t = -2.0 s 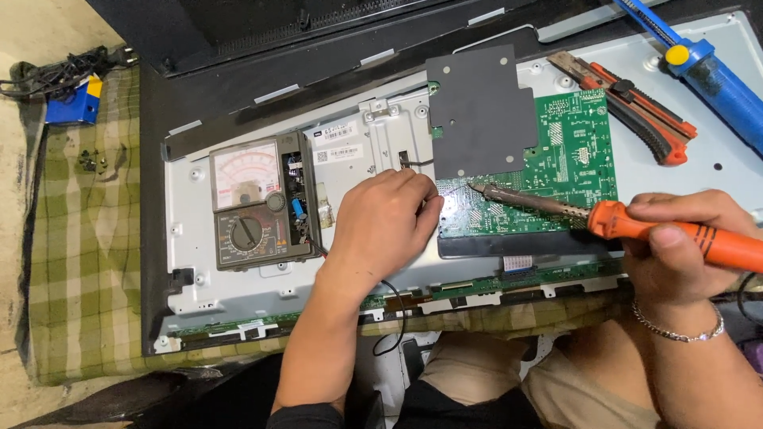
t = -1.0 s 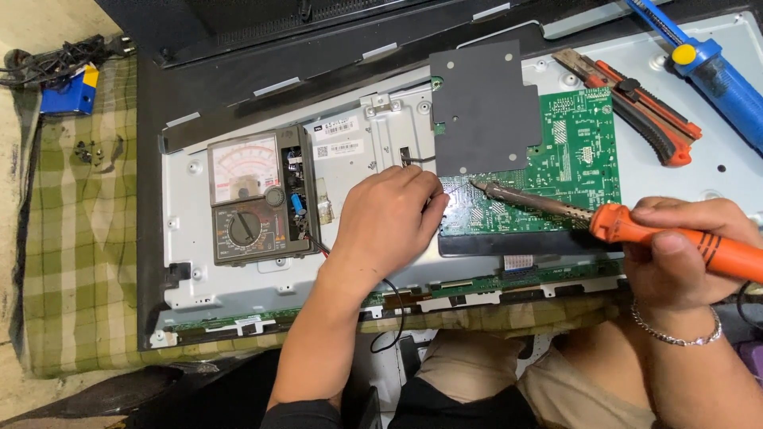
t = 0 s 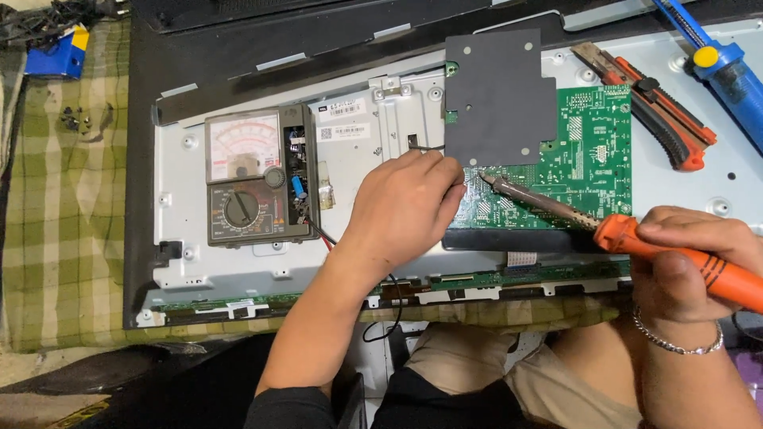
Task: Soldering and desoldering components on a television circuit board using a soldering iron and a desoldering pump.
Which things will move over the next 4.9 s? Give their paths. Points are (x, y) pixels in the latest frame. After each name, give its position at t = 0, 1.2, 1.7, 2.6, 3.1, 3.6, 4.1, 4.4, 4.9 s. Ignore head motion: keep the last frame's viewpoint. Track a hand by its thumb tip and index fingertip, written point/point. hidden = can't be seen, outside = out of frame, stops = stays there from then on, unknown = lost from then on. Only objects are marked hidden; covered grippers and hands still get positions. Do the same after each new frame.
orange-handled soldering iron: (618, 235) (611, 244) (616, 243) (615, 245) (614, 247) (611, 245) (598, 254) (595, 256) (584, 275)
left hand: (458, 184)/(449, 183) (458, 180)/(456, 178) (440, 190)/(453, 172) (446, 195)/(455, 172) (438, 194)/(451, 175) (440, 192)/(454, 178) (441, 191)/(455, 173) (442, 187)/(459, 170) (438, 173)/(448, 170)
right hand: (666, 251)/(639, 231) (643, 264)/(624, 254) (652, 262)/(636, 246) (655, 267)/(641, 247) (653, 268)/(636, 250) (646, 264)/(628, 252) (631, 277)/(625, 256) (623, 281)/(623, 257) (606, 303)/(611, 280)

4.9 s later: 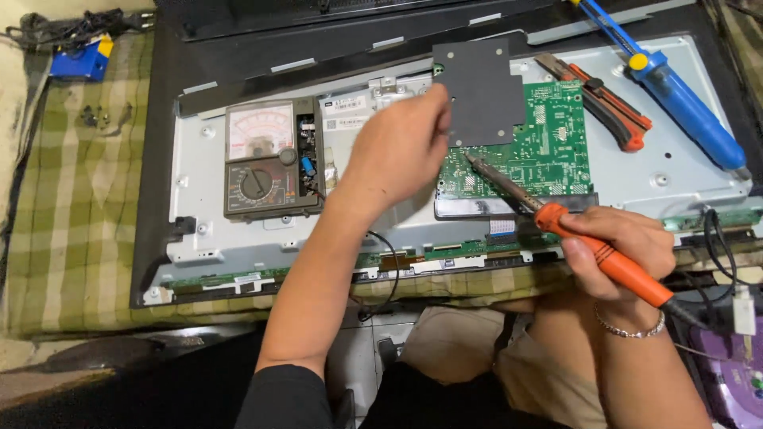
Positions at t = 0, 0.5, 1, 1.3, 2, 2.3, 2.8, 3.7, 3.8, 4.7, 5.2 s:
left hand: (433, 135)/(441, 131) (417, 134)/(421, 127) (435, 156)/(445, 147) (442, 155)/(453, 149) (437, 157)/(459, 136) (428, 161)/(456, 139) (438, 166)/(448, 147) (437, 157)/(450, 144) stops
right hand: (572, 237)/(575, 220) (576, 240)/(579, 224) (580, 243)/(582, 226) (581, 242)/(583, 227) (583, 236)/(588, 218) (587, 235)/(588, 218) (595, 226)/(595, 209) (594, 234)/(593, 214) stops

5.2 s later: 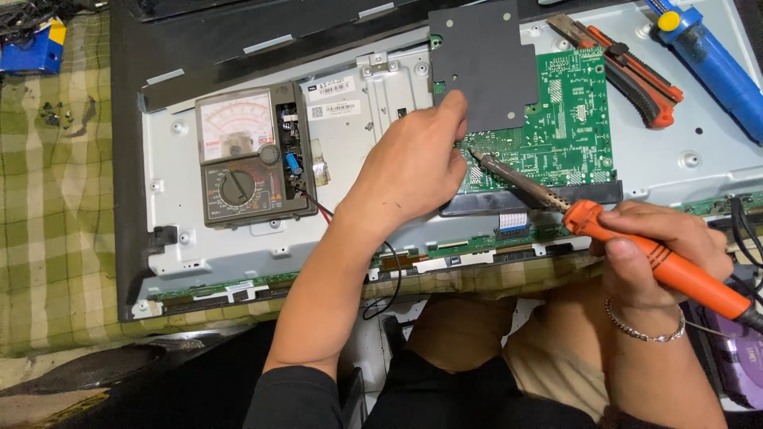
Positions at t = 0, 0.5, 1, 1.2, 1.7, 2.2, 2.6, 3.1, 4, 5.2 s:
orange solder wire spool: hidden hidden (467, 169) (469, 170) (462, 156) (455, 142) (449, 129) (447, 126) (451, 125) (457, 144)
left hand: (445, 154)/(456, 131) (452, 145)/(460, 137) (463, 136)/(470, 131) (467, 137)/(472, 128) (471, 135)/(474, 127) (467, 129)/(471, 122) (451, 107)/(452, 99) (447, 109)/(452, 97) (450, 109)/(455, 97) (456, 114)/(462, 109)

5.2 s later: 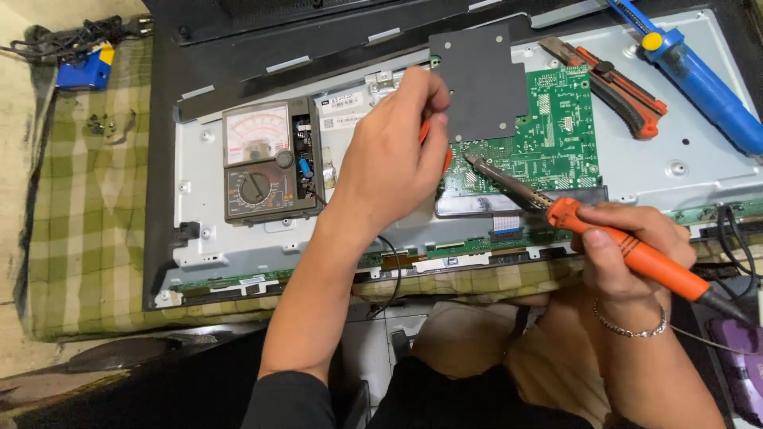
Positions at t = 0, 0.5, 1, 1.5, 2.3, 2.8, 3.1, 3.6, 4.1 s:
orange-handled soldering iron: (565, 213) (565, 214) (564, 217) (588, 211) outside (587, 165) (545, 204) (591, 189) (626, 183)
orange solder wire spool: (435, 144) (395, 309) (406, 332) (414, 335) (430, 347) (493, 273) (495, 264) (494, 281) (436, 194)
left hand: (433, 119)/(438, 115) (385, 268)/(377, 266) (395, 290)/(390, 285) (404, 290)/(399, 286) (419, 294)/(413, 287) (478, 239)/(471, 223) (502, 238)/(485, 205) (513, 268)/(513, 266) (447, 179)/(440, 192)
right hand: (595, 227)/(594, 209) (593, 228)/(589, 209) (591, 232)/(589, 213) (631, 230)/(621, 209) outside (580, 222)/(588, 194) (521, 234)/(543, 228) (563, 214)/(581, 217) (675, 193)/(660, 180)

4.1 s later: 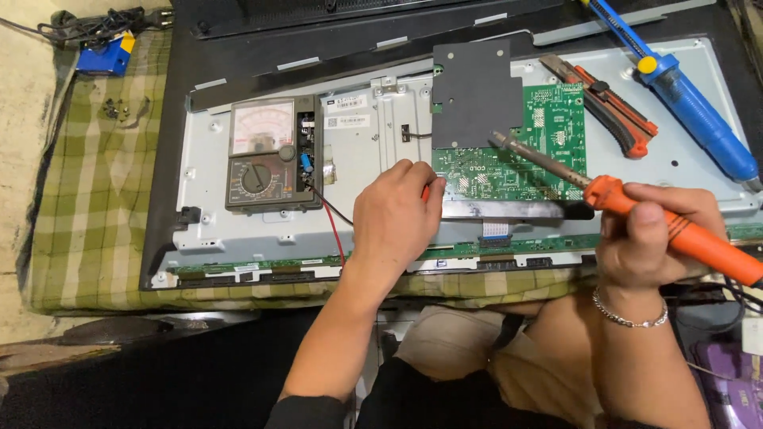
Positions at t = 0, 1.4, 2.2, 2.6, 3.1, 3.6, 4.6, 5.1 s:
orange-handled soldering iron: (606, 194) (602, 183) (606, 171) (604, 173) (605, 171) (605, 172) (604, 168) (597, 162)
orange solder wire spool: (426, 193) (437, 182) (439, 182) hidden hidden hidden hidden hidden
left hand: (437, 180)/(430, 192) (442, 174)/(435, 187) (445, 175)/(438, 188) (448, 174)/(439, 191) (449, 169)/(441, 182) stops
right hand: (648, 205)/(637, 194) (634, 179)/(627, 177) (642, 167)/(631, 163) (641, 167)/(631, 165) (639, 166)/(630, 165) (639, 166)/(631, 167) (634, 166)/(626, 160) (621, 160)/(616, 147)

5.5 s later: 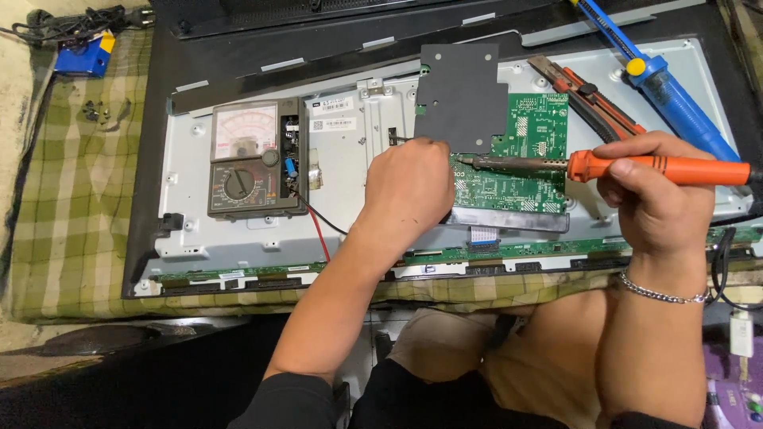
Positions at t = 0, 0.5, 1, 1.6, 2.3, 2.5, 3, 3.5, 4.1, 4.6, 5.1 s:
orange-handled soldering iron: (585, 166) (587, 170) (587, 174) (582, 179) (583, 179) (587, 179) (591, 180) (588, 184) (585, 188) (582, 196) (583, 196)
left hand: (427, 173)/(433, 183) (435, 171)/(429, 175) (439, 175)/(426, 179) (432, 172)/(427, 176) (429, 167)/(427, 168) (431, 168)/(427, 169) (431, 167)/(429, 168) (436, 166)/(432, 164) stops
right hand: (616, 163)/(607, 153) (622, 168)/(609, 160) (616, 175)/(608, 161) (613, 185)/(608, 166) (614, 184)/(607, 164) (616, 183)/(608, 165) (622, 181)/(611, 168) (622, 183)/(609, 168) (620, 185)/(609, 178) (617, 193)/(605, 185) (619, 193)/(608, 185)

